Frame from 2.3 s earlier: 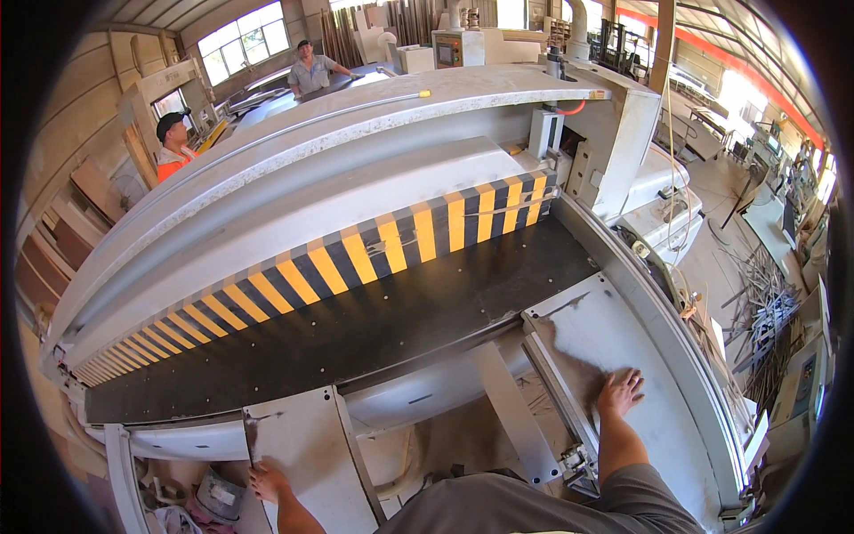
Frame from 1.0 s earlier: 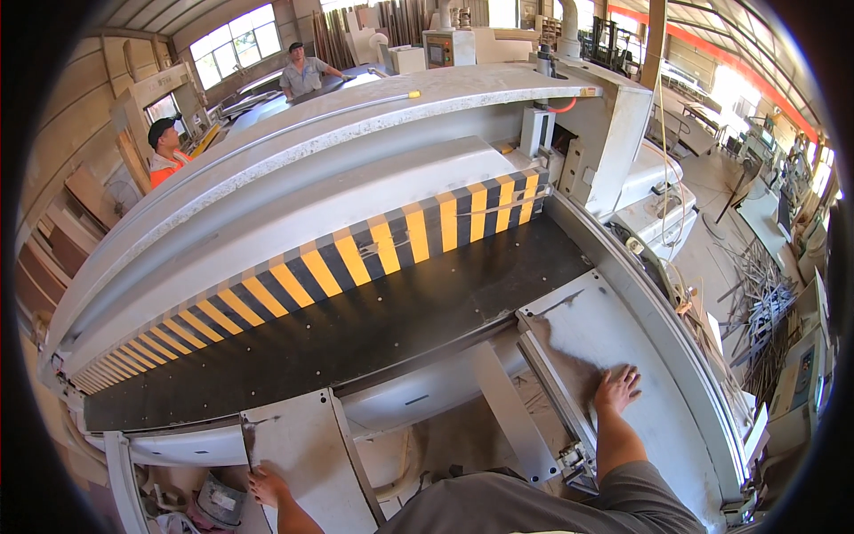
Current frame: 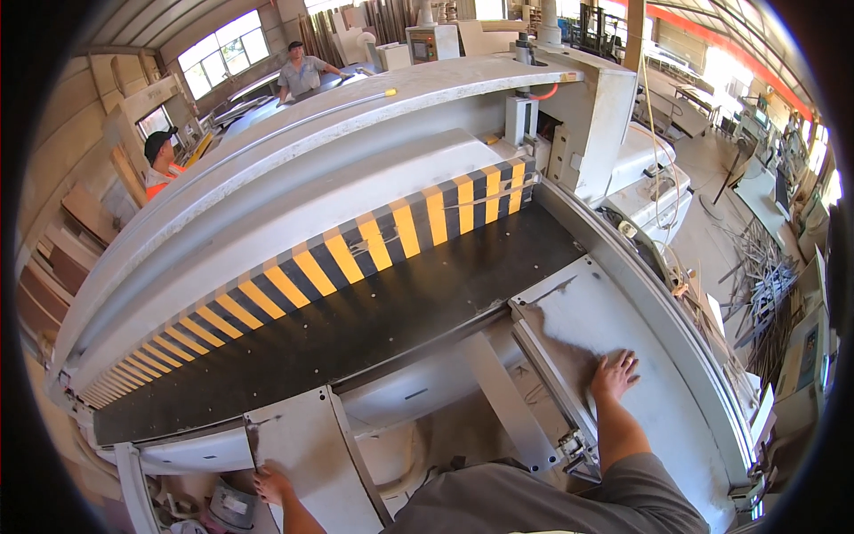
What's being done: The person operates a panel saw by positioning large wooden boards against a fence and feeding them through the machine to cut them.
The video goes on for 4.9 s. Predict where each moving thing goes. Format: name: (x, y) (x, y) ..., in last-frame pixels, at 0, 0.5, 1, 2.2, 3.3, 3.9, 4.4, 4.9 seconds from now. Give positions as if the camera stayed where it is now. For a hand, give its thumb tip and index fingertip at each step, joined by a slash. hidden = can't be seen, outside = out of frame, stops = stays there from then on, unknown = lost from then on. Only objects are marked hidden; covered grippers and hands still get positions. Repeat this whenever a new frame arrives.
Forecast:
long thin wooden offcut strip: hidden hidden hidden (372, 281) (391, 287) (424, 487) (349, 467) (713, 385)
left hand: (264, 465)/(255, 472) (279, 457)/(264, 452) (387, 351)/(379, 333) (433, 289)/(428, 271) (410, 290)/(394, 278) (432, 481)/(420, 484) outside (401, 473)/(394, 459)
right hand: (606, 358)/(629, 351) (605, 359)/(627, 351) (604, 360)/(627, 352) (604, 369)/(625, 357) (600, 368)/(623, 358) (580, 372)/(585, 361) (522, 455)/(509, 465) (658, 456)/(634, 465)

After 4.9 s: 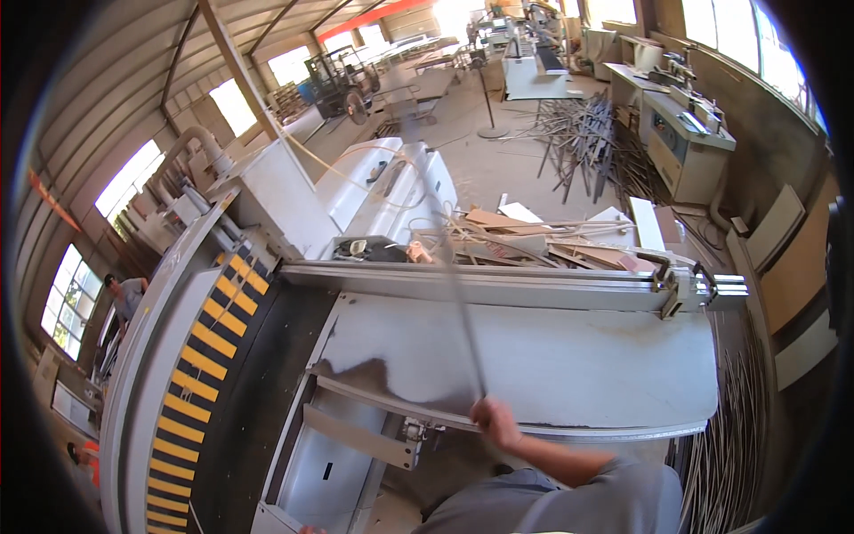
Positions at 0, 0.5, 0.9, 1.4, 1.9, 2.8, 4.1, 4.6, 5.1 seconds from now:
long thin wooden offcut strip: (456, 294) (575, 124) hidden hidden hidden hidden hidden hidden hidden
large black board with gold TRX print: hidden hidden hidden hidden hidden hidden (229, 517) (237, 507) (245, 496)
left hand: (321, 530)/(311, 523) outside outside outside outside (266, 531)/(248, 532) outside unknown
right hand: (488, 385)/(480, 406) (545, 209)/(567, 190) (442, 357)/(448, 331) (427, 363)/(430, 341) (427, 356)/(430, 332) (405, 355)/(409, 334) (394, 355)/(403, 336) (282, 454)/(291, 457) (279, 454)/(288, 458)

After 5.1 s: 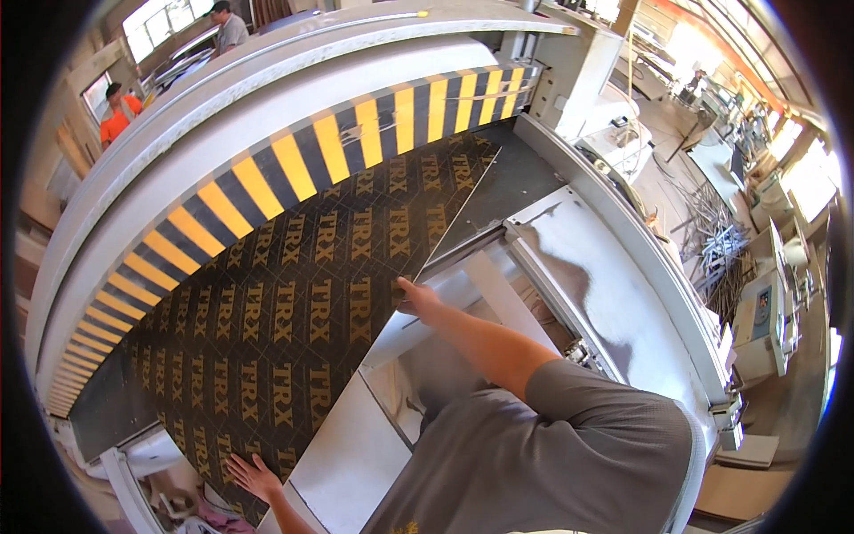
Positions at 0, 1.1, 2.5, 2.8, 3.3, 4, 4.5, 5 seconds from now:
large black board with gold TRX print: (287, 294) (394, 309) (377, 209) (365, 199) (369, 180) (368, 182) (372, 175) (326, 195)
left hand: (255, 451)/(232, 453) (348, 467)/(316, 465) (367, 313)/(347, 282) (340, 247)/(321, 222) (321, 209)/(300, 200) (320, 203)/(302, 200) (317, 202)/(298, 201) (354, 263)/(332, 251)
right hand: (401, 280)/(400, 289) (474, 391)/(469, 393) (550, 254)/(568, 245) (550, 253)/(568, 245) (551, 257)/(570, 246) (551, 258)/(570, 248) (549, 255)/(569, 246) (547, 252)/(567, 242)

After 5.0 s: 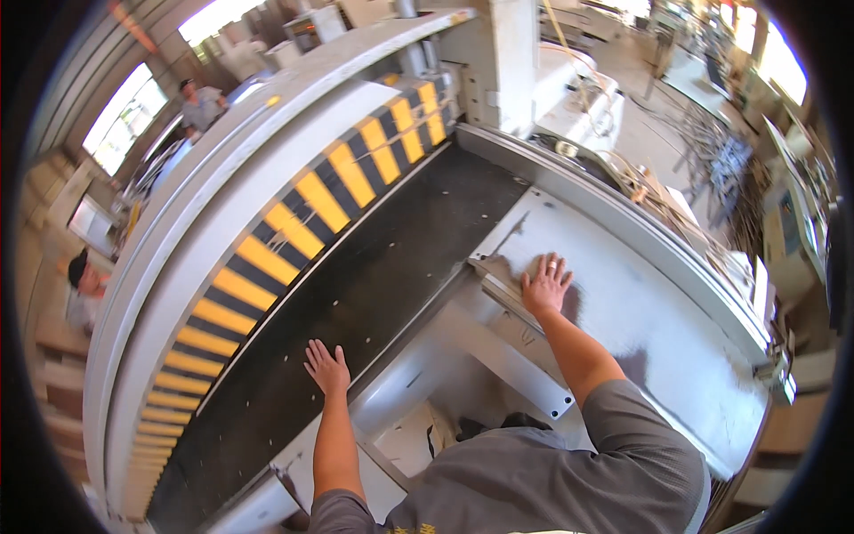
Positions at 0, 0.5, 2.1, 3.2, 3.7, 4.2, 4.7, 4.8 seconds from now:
silver rod with yellow tip: (177, 190) (177, 190) (177, 190) (310, 431) (185, 352) (150, 349) (64, 190) (64, 190)
left hand: (337, 347)/(315, 340) (319, 461)/(299, 467) (266, 450)/(270, 433) (341, 405)/(331, 404) (164, 370)/(158, 351) (144, 340)/(140, 325) (185, 397)/(153, 394) (238, 437)/(212, 440)
right hand: (526, 275)/(547, 255) (553, 280)/(572, 261) (594, 282)/(609, 268) stops

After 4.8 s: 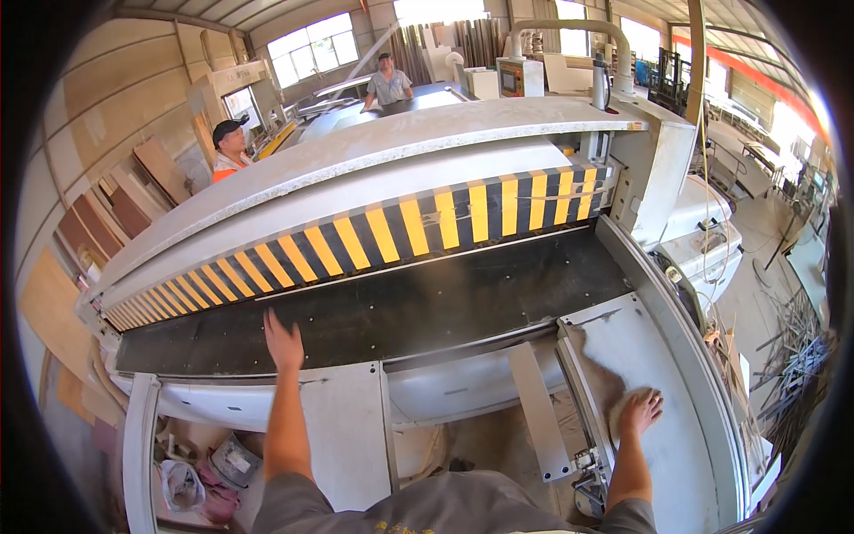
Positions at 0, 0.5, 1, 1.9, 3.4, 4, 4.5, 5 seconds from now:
left hand: (294, 327)/(271, 314) (314, 408)/(295, 406) (314, 409)/(294, 406) unknown

